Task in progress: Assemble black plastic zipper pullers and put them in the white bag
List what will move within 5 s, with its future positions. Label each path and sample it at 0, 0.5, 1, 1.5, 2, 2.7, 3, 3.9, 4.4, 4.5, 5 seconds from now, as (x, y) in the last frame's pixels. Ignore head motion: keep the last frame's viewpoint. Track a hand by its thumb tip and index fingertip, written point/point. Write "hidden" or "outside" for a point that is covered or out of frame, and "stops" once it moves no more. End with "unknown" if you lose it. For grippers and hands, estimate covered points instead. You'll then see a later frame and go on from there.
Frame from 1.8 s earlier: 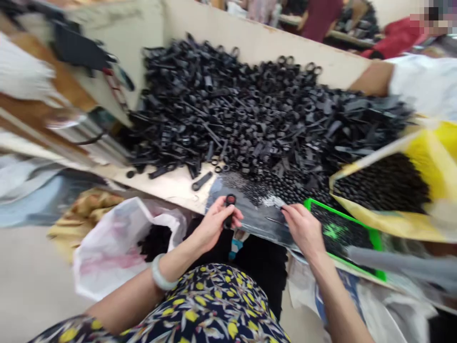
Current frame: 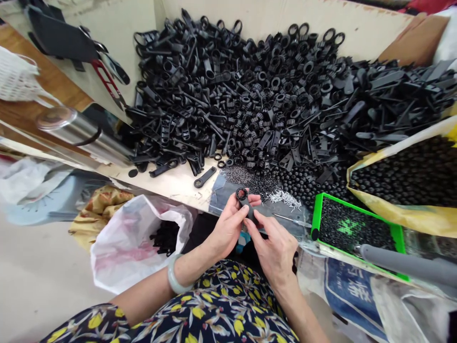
black plastic ring-ended puller: (243, 203) (243, 204) (237, 211) (230, 218) (230, 203) (246, 210) stops
small dark hand screwdriver: (253, 215) (256, 231) hidden hidden hidden hidden hidden hidden hidden hidden hidden
left hand: (252, 205)/(249, 192) (250, 202)/(253, 202) (243, 211)/(247, 208) (235, 223)/(239, 226) (227, 196)/(230, 195) (248, 191)/(246, 194) (249, 196)/(249, 197) (266, 184)/(265, 187) (269, 180)/(267, 183) (272, 180)/(271, 182) (268, 184)/(270, 182)
right hand: (249, 222)/(253, 213) (246, 223)/(248, 214) (231, 231)/(233, 214) (227, 238)/(220, 233) (243, 214)/(242, 207) (270, 212)/(266, 210) (282, 194)/(278, 191) (292, 196)/(288, 195) (262, 202)/(265, 207) (264, 203)/(265, 208) (266, 207)/(266, 210)

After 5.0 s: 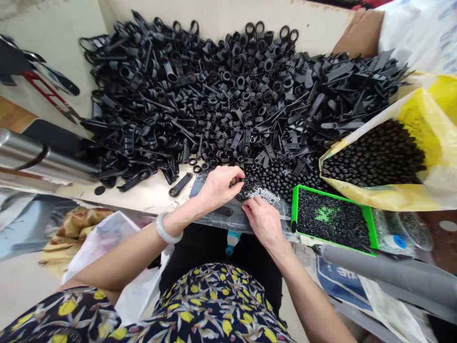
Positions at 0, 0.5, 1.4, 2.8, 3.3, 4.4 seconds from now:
black plastic ring-ended puller: (224, 211) (223, 213) (223, 217) stops
gray electric screwdriver: (380, 270) (380, 270) (380, 270) (380, 270) (380, 270) (335, 243)
small black plastic cap: (236, 180) (223, 212) hidden hidden hidden hidden
left hand: (241, 184)/(243, 182) (222, 214)/(223, 207) (227, 215)/(231, 212) stops
right hand: (244, 206)/(245, 209) (241, 207)/(244, 210) (241, 206)/(243, 209) (232, 214)/(234, 213) (229, 215)/(230, 214) (290, 229)/(308, 217)

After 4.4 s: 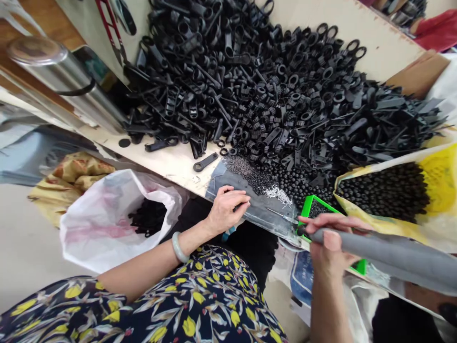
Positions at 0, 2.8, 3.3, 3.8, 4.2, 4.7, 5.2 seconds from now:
black plastic ring-ended puller: (206, 162) (206, 161) (207, 165) (222, 187) (225, 198) (220, 189) (240, 180)
gray electric screwdriver: (378, 252) (360, 258) stops
left hand: (247, 203)/(250, 203) (201, 174)/(208, 166) (195, 168)/(197, 166) (222, 188)/(223, 176) (230, 195)/(230, 188) (228, 193)/(220, 189) (237, 183)/(235, 184)

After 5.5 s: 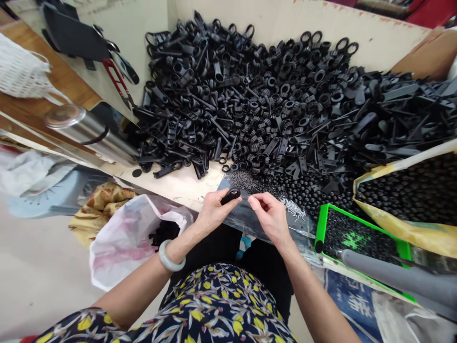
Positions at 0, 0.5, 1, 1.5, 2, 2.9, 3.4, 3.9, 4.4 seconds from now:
black plastic ring-ended puller: (230, 196) (226, 203) (228, 206) (220, 199) (221, 200) (227, 208) (229, 211) (227, 214) (228, 215)
left hand: (241, 198)/(234, 204) (235, 205)/(231, 211) (233, 206)/(236, 205) (231, 202)/(228, 210) (237, 204)/(233, 208) (242, 211)/(237, 217) (244, 216)/(240, 219) (243, 212)/(236, 220) (243, 211)/(238, 222)
right hand: (250, 199)/(248, 201) (238, 203)/(240, 207) (238, 203)/(239, 206) (241, 199)/(240, 201) (256, 202)/(254, 201) (248, 214)/(243, 213) (246, 219)/(243, 217) (246, 221)/(244, 212) (245, 219)/(243, 212)

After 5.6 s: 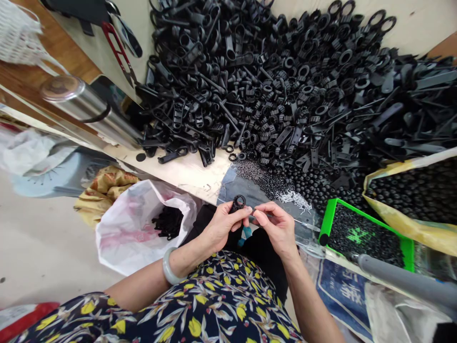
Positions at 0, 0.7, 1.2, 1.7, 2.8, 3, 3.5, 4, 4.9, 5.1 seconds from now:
black plastic ring-ended puller: (237, 205) (235, 208) (234, 210) (235, 207) (237, 213) (237, 213) (241, 213) (242, 210) (248, 192) (256, 189)
small dark hand screwdriver: hidden (263, 223) (262, 222) (264, 221) (266, 220) (267, 221) (263, 224) (260, 224) (263, 207) (272, 204)
left hand: (254, 208)/(250, 215) (251, 206)/(246, 216) (252, 207)/(243, 214) (254, 209)/(247, 214) (254, 209)/(251, 219) (247, 206)/(256, 213) (251, 214)/(252, 213) (251, 216)/(255, 212) (249, 199)/(255, 192) (247, 191)/(256, 178)
right hand: (257, 214)/(256, 213) (253, 215)/(252, 207) (252, 214)/(248, 208) (254, 215)/(251, 210) (256, 216)/(256, 212) (257, 215)/(257, 212) (251, 219)/(250, 214) (251, 217)/(246, 212) (255, 199)/(250, 194) (264, 195)/(259, 191)

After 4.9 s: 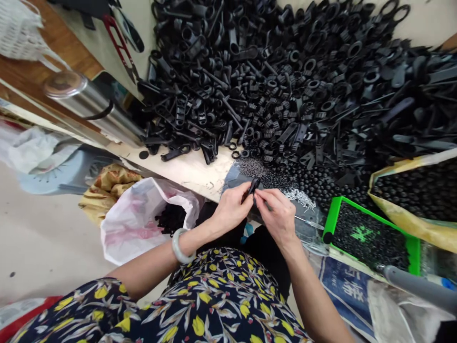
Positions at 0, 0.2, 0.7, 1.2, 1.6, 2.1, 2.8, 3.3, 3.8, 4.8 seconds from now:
black plastic ring-ended puller: (251, 190) (260, 187) (254, 187) (251, 209) (247, 212) (256, 184) (254, 184) (243, 184) (243, 188) (245, 195)
small dark hand screwdriver: (267, 205) (276, 202) hidden hidden hidden hidden hidden hidden hidden (276, 213)
left hand: (253, 197)/(259, 191) (251, 189)/(260, 176) (269, 191)/(262, 193) (267, 212)/(260, 214) (262, 217)/(257, 220) (250, 186)/(254, 184) (250, 185)/(250, 185) (251, 187)/(243, 193) (259, 192)/(254, 197) (262, 198)/(255, 204)
right hand: (259, 197)/(253, 192) (269, 193)/(263, 189) (283, 195)/(279, 193) (268, 212)/(266, 211) (262, 216)/(260, 210) (272, 196)/(270, 197) (271, 197)/(267, 196) (273, 196)/(270, 196) (269, 195)/(265, 194) (263, 207)/(261, 202)

